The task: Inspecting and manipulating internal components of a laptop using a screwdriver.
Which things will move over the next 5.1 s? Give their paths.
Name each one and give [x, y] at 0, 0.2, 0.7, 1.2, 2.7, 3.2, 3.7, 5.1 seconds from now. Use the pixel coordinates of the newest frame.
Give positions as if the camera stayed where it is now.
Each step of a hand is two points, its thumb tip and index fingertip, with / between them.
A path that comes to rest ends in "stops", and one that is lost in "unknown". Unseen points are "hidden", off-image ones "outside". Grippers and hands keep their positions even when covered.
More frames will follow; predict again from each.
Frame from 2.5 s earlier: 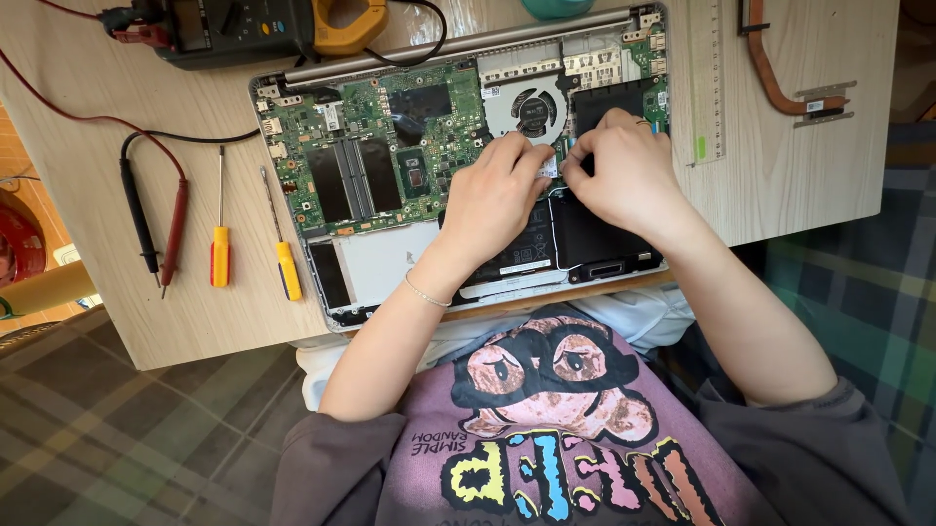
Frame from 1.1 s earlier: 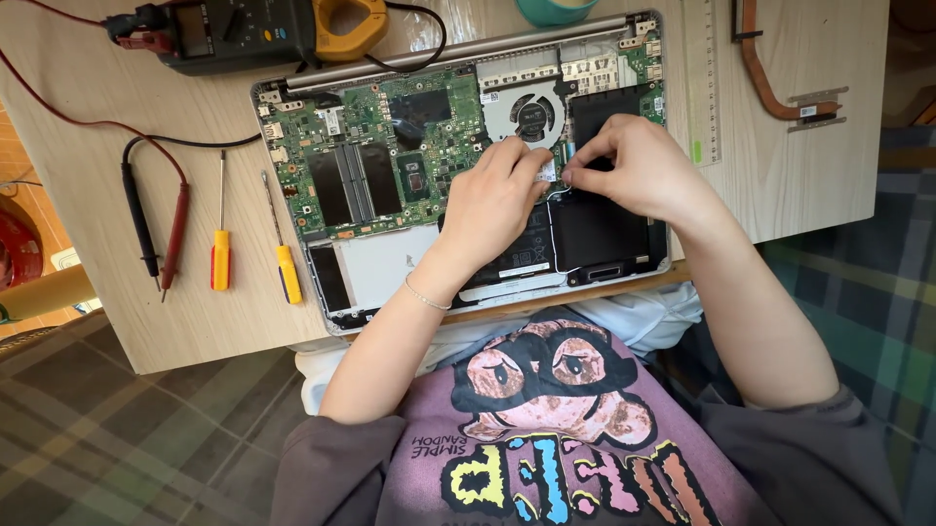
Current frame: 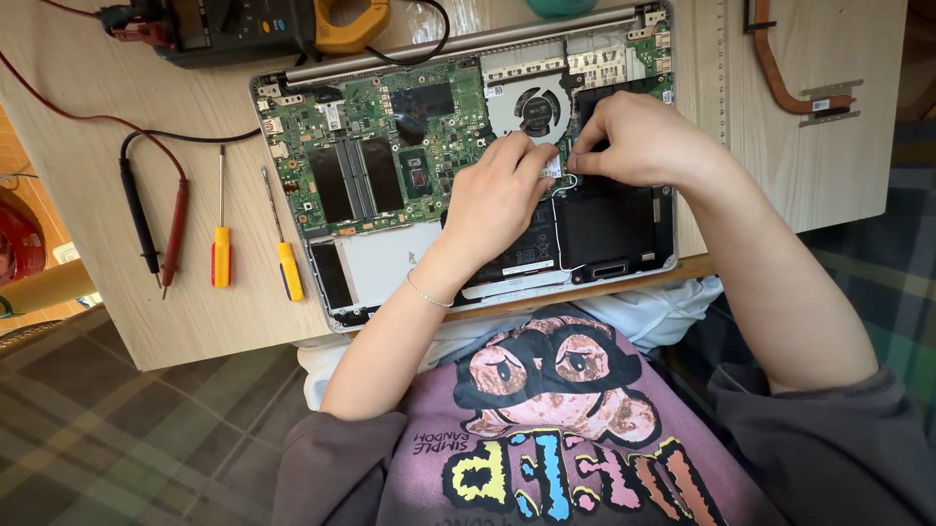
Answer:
left hand: [549, 183]/[552, 152] [550, 183]/[553, 152] [549, 184]/[552, 153] [549, 187]/[552, 154] [551, 187]/[551, 154] [551, 187]/[554, 157] [552, 183]/[558, 155] [416, 254]/[416, 233]
right hand: [574, 170]/[582, 157] [572, 172]/[582, 161] [574, 172]/[581, 161] [575, 173]/[582, 160] [569, 173]/[578, 167] [570, 171]/[578, 163] [597, 159]/[596, 153] [531, 224]/[560, 177]

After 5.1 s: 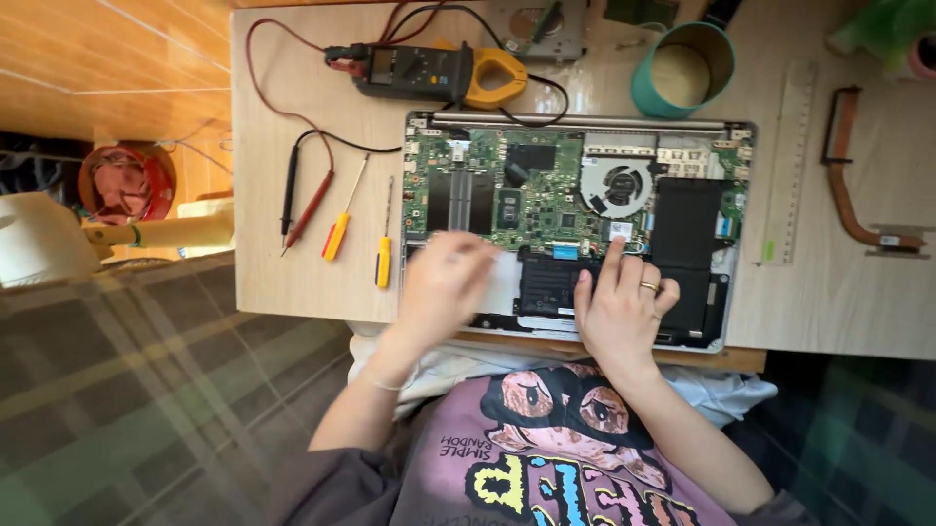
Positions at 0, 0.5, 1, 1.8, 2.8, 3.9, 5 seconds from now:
teal round cup: [683, 72] [684, 65] [600, 129] [534, 247] [534, 247] [512, 241] [527, 239]
yellow and red screwdriver: [344, 219] [344, 219] [344, 219] [344, 219] [344, 217] [518, 231] [408, 262]
left hand: [488, 268]/[494, 251] [633, 116]/[654, 94] [542, 193]/[570, 165] [364, 258]/[358, 241] [360, 241]/[344, 214] [496, 233]/[507, 203] [409, 285]/[396, 258]
right hand: [586, 275]/[621, 240] [585, 272]/[622, 237] [588, 273]/[625, 237] [563, 274]/[622, 236] [553, 272]/[625, 238] [538, 291]/[623, 239] [532, 308]/[620, 229]

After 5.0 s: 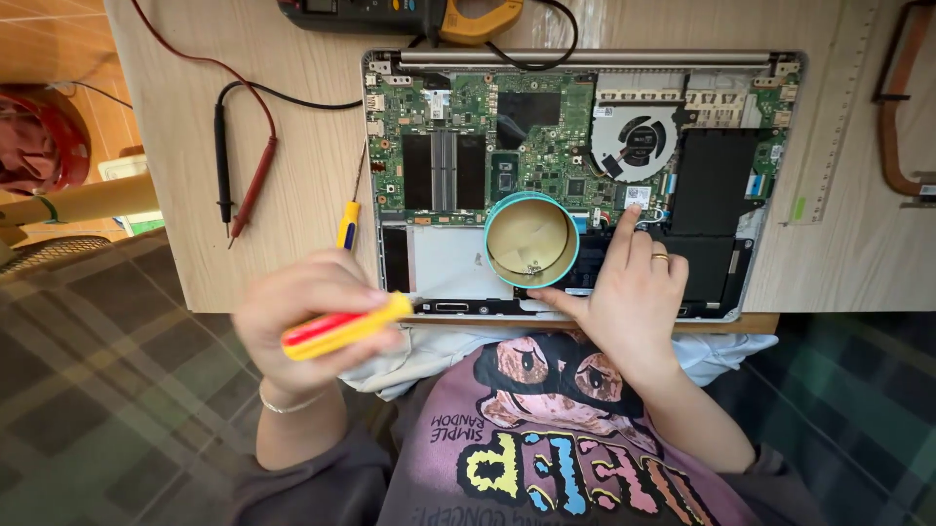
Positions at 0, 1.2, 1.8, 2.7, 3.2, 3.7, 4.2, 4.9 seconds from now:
yellow and red screwdriver: [395, 308] [489, 283] [570, 308] [629, 243] [630, 240] [634, 243] stops
left hand: [399, 331]/[377, 294] [498, 304]/[482, 273] [539, 319]/[545, 291] [645, 254]/[629, 231] [646, 251]/[631, 227] [651, 257]/[634, 232] stops
right hand: [534, 299]/[637, 207] [541, 293]/[639, 208] [530, 299]/[638, 213] [594, 261]/[638, 213] [590, 266]/[634, 216] stops

